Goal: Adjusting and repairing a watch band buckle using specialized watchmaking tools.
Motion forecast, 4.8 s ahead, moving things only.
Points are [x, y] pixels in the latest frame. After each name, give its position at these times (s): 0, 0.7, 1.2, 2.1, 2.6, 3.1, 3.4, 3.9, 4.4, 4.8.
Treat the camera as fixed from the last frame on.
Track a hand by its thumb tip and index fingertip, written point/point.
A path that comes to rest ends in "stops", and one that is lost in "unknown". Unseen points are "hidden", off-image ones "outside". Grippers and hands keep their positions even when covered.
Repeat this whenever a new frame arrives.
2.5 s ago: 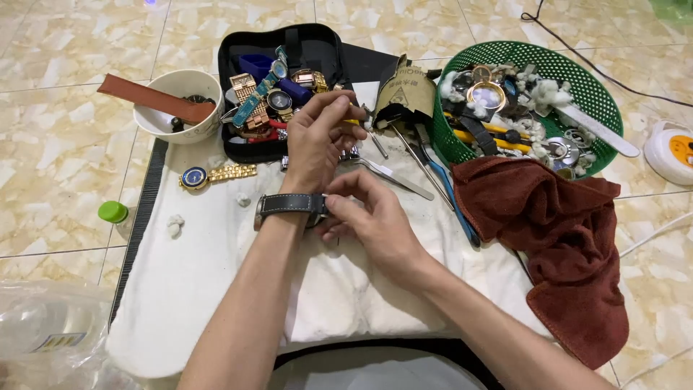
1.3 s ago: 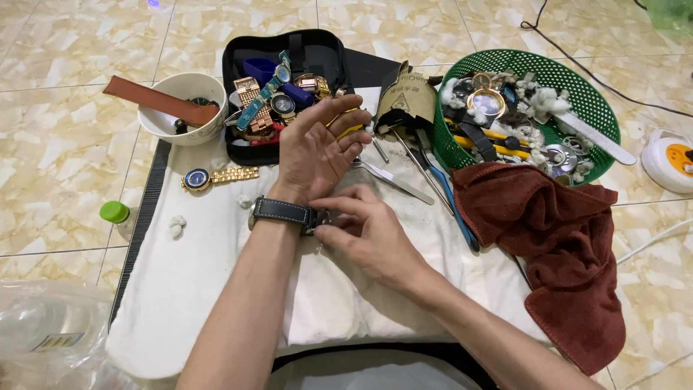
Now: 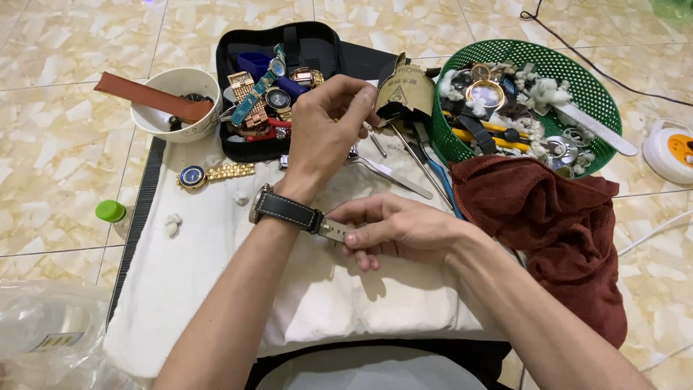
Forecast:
wristwatch with black leather band: [281, 209] [284, 201] [282, 195] [286, 201] [283, 206] stops
left hand: [371, 93]/[381, 94] [381, 71]/[386, 77] [341, 57]/[350, 61] [361, 69]/[368, 72] [362, 78]/[367, 84] [337, 67]/[348, 71] [323, 71]/[335, 76] [335, 73]/[346, 77] [393, 96]/[389, 96] [364, 81]/[370, 86]
right hand: [345, 242]/[324, 233] [330, 224]/[337, 228] [315, 206]/[324, 228] [322, 215]/[325, 230] [318, 225]/[328, 234] [310, 213]/[320, 235] [317, 222]/[324, 236] [316, 213]/[322, 233] [330, 229]/[315, 230] [344, 198]/[312, 212]

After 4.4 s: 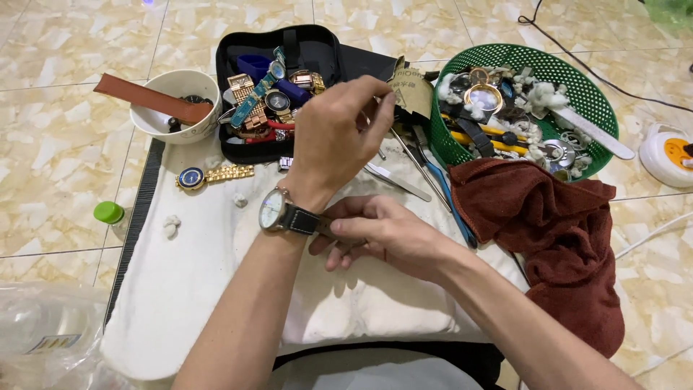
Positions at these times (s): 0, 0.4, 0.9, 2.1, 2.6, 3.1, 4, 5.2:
wristwatch with black leather band: [283, 212] [280, 209] [282, 210] [293, 205] [284, 211] [267, 213] [262, 218] [278, 216]
left hand: [393, 98]/[389, 98] [365, 83]/[370, 87] [375, 92]/[380, 95] [414, 102]/[418, 107] [400, 104]/[405, 111] [320, 83]/[330, 83] [292, 88]/[318, 79] [323, 88]/[349, 85]
right hand: [330, 230]/[314, 231] [344, 199]/[311, 213] [330, 228]/[319, 207] [311, 225]/[299, 206] [307, 231]/[288, 203] [310, 233]/[313, 237] [290, 222]/[305, 246] [323, 234]/[322, 235]

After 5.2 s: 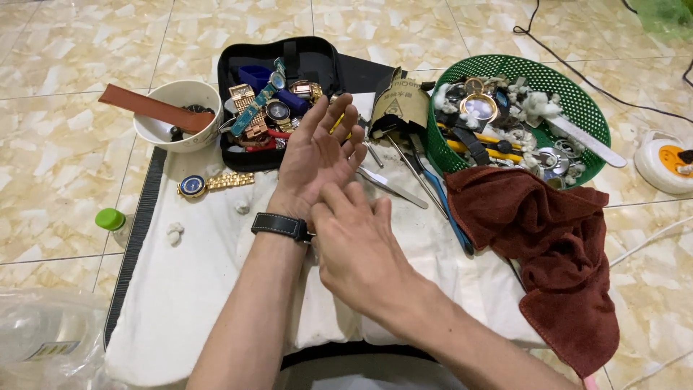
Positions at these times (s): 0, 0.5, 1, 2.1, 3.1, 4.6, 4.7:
wristwatch with black leather band: [278, 224] [271, 225] [272, 225] [272, 223] [301, 168] [302, 177] [301, 178]
metal tweezers: [392, 187] [392, 187] [392, 187] [392, 187] hidden [393, 168] [391, 159]
left hand: [323, 100]/[348, 97] [306, 97]/[333, 95] [323, 99]/[354, 101] [329, 103]/[355, 106] [318, 186]/[316, 163] stops
right hand: [322, 243]/[321, 243] [294, 230]/[297, 223] [287, 243]/[290, 211] [295, 235]/[298, 224] [373, 177]/[378, 164] [389, 168]/[393, 156] [393, 160]/[396, 141]

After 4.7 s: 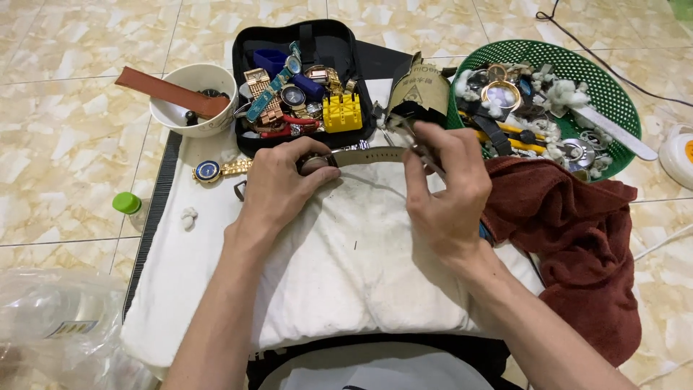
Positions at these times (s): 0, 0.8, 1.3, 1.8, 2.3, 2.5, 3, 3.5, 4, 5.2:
metal tweezers: [417, 143] [360, 156] [361, 169] [355, 168] [378, 175] [373, 180] [373, 166] [351, 167] stops
right hand: [413, 146]/[418, 126] [348, 157]/[345, 153] [352, 160]/[340, 154] [360, 165]/[343, 157] [365, 186]/[366, 165] [357, 192]/[358, 193] [362, 174]/[364, 171] [357, 175]/[350, 177] [355, 177]/[352, 179] [360, 175]/[353, 190]

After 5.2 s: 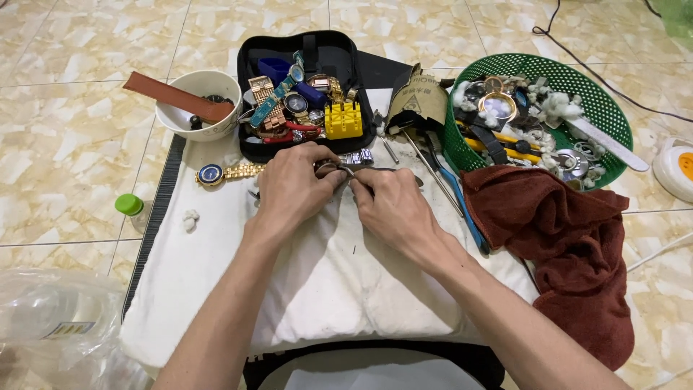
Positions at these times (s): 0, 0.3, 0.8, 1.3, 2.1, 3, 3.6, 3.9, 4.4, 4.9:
wristwatch with black leather band: [327, 169] [328, 168] [327, 168] [323, 174] [297, 131] [331, 169] [329, 169] [330, 168] [328, 167] [335, 170]
metal tweezers: [350, 172] [350, 171] [366, 163] [362, 159] [348, 189] [382, 152] [359, 162] [360, 163] [370, 166] [370, 156]
leather strap half with holes: hidden hidden hidden hidden [342, 203] [367, 205] stops
left hand: [337, 173]/[339, 164] [337, 173]/[340, 165] [339, 176]/[343, 165] [333, 188]/[341, 167] [311, 122]/[310, 118] [347, 171]/[350, 153] [340, 169]/[337, 153] [338, 169]/[336, 154] [344, 168]/[343, 157] [350, 174]/[352, 162]
right hand: [359, 181]/[353, 195] [363, 180]/[357, 195] [350, 175]/[350, 158] [353, 171]/[348, 156] [345, 203]/[336, 186] [379, 158]/[382, 144] [364, 168]/[361, 169] [364, 170]/[361, 169] [365, 171]/[362, 161] [359, 169]/[353, 159]

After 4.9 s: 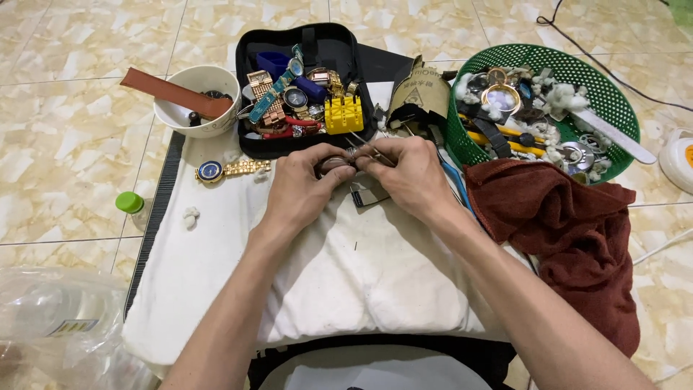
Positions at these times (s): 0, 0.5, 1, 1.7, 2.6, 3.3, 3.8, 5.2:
metal tweezers: [370, 149] [367, 155] [370, 159] [375, 163] [368, 167] [366, 168] [366, 168] [393, 153]
right hand: [359, 164]/[353, 153] [360, 165]/[353, 153] [364, 166]/[355, 151] [359, 174]/[370, 145] [373, 173]/[372, 176] [373, 174]/[371, 180] [372, 176]/[372, 179] [387, 165]/[382, 154]

